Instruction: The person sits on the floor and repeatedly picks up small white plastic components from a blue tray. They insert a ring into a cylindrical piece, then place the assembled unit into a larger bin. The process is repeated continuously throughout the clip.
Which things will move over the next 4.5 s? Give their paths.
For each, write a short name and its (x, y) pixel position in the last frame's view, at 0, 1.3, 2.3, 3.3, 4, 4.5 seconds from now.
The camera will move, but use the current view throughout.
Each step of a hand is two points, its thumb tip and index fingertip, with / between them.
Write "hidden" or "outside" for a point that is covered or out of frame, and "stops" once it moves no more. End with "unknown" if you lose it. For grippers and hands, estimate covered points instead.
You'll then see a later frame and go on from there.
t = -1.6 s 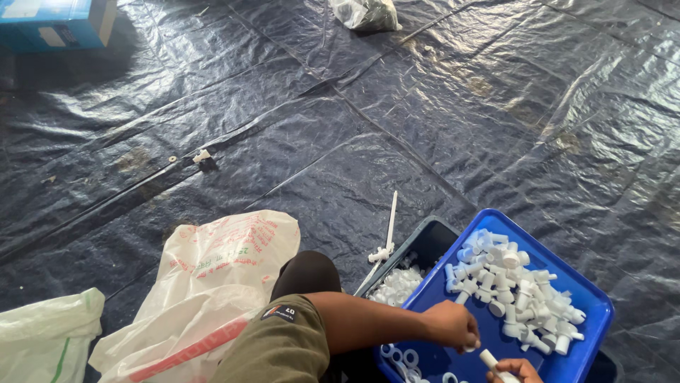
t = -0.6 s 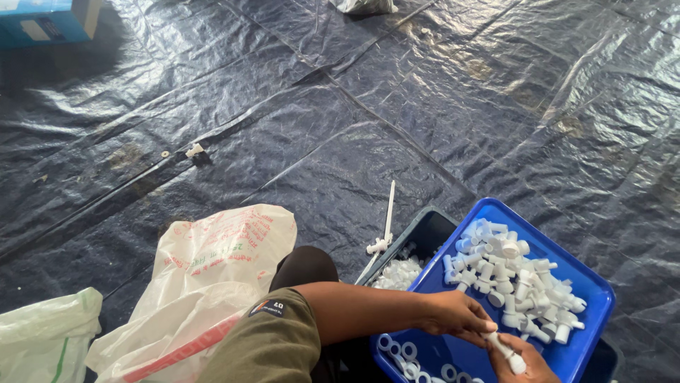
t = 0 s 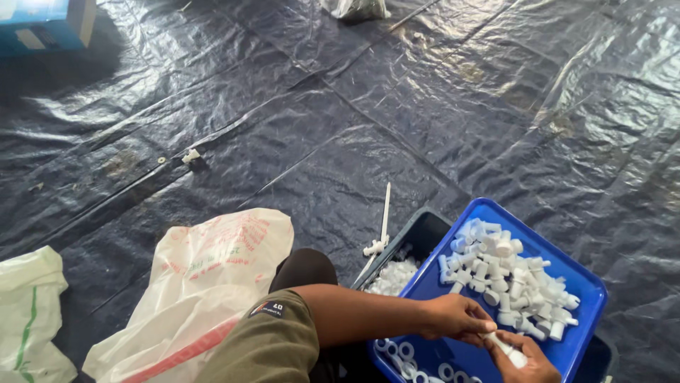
left hand: (492, 326)/(488, 331) (497, 329)/(490, 334) (484, 328)/(493, 338) (503, 329)/(507, 327) (503, 317)/(488, 324) (503, 330)/(502, 322)
right hand: (490, 341)/(499, 335) (495, 346)/(503, 335) (500, 349)/(502, 348) (506, 337)/(507, 336) (493, 340)/(506, 337) (505, 334)/(509, 335)

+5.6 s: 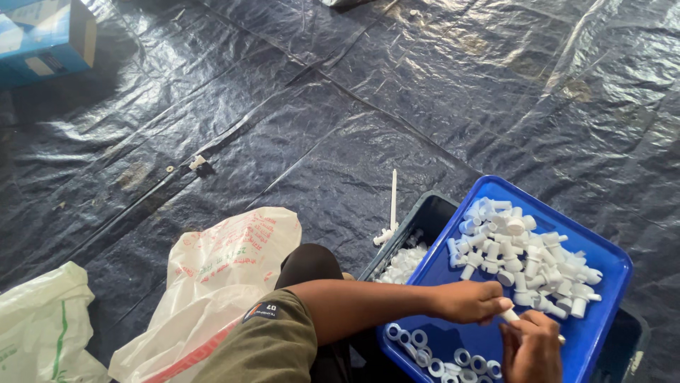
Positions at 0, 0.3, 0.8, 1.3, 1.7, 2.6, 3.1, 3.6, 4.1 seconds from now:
white plastic tap body: (515, 321) (510, 318) (517, 324) (524, 329) (515, 328) (443, 275) hidden hidden hidden
white plastic tap body: hidden hidden hidden hidden (533, 266) (533, 266) (509, 294) (498, 308) (514, 320)
left hand: (512, 306)/(495, 310) (507, 295)/(493, 303) (509, 304)/(496, 313) (519, 314)/(517, 310) (500, 329)/(502, 312) (440, 279)/(440, 272) (443, 336)/(446, 334) (494, 307)/(486, 300) (497, 304)/(501, 306)
right hand: (505, 326)/(521, 325) (501, 326)/(519, 323) (503, 326)/(520, 324) (511, 328)/(536, 325) (518, 331)/(521, 321) (483, 288)/(476, 267) (488, 308)/(507, 289) (492, 305)/(501, 292) (500, 312)/(522, 307)

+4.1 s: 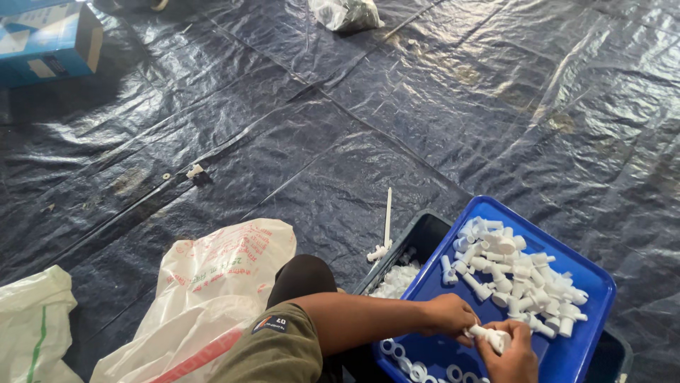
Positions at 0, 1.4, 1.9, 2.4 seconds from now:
white plastic tap body: (490, 336) (513, 339) (519, 341) (510, 336)
small white plastic ring: (470, 332) (492, 328) (494, 324) (494, 320)
left hand: (475, 325)/(479, 328) (492, 325)/(492, 324) (495, 334)/(503, 324) (498, 328)/(498, 317)
right hand: (478, 334)/(498, 328) (495, 335)/(504, 335) (511, 338)/(513, 334) (508, 336)/(514, 333)

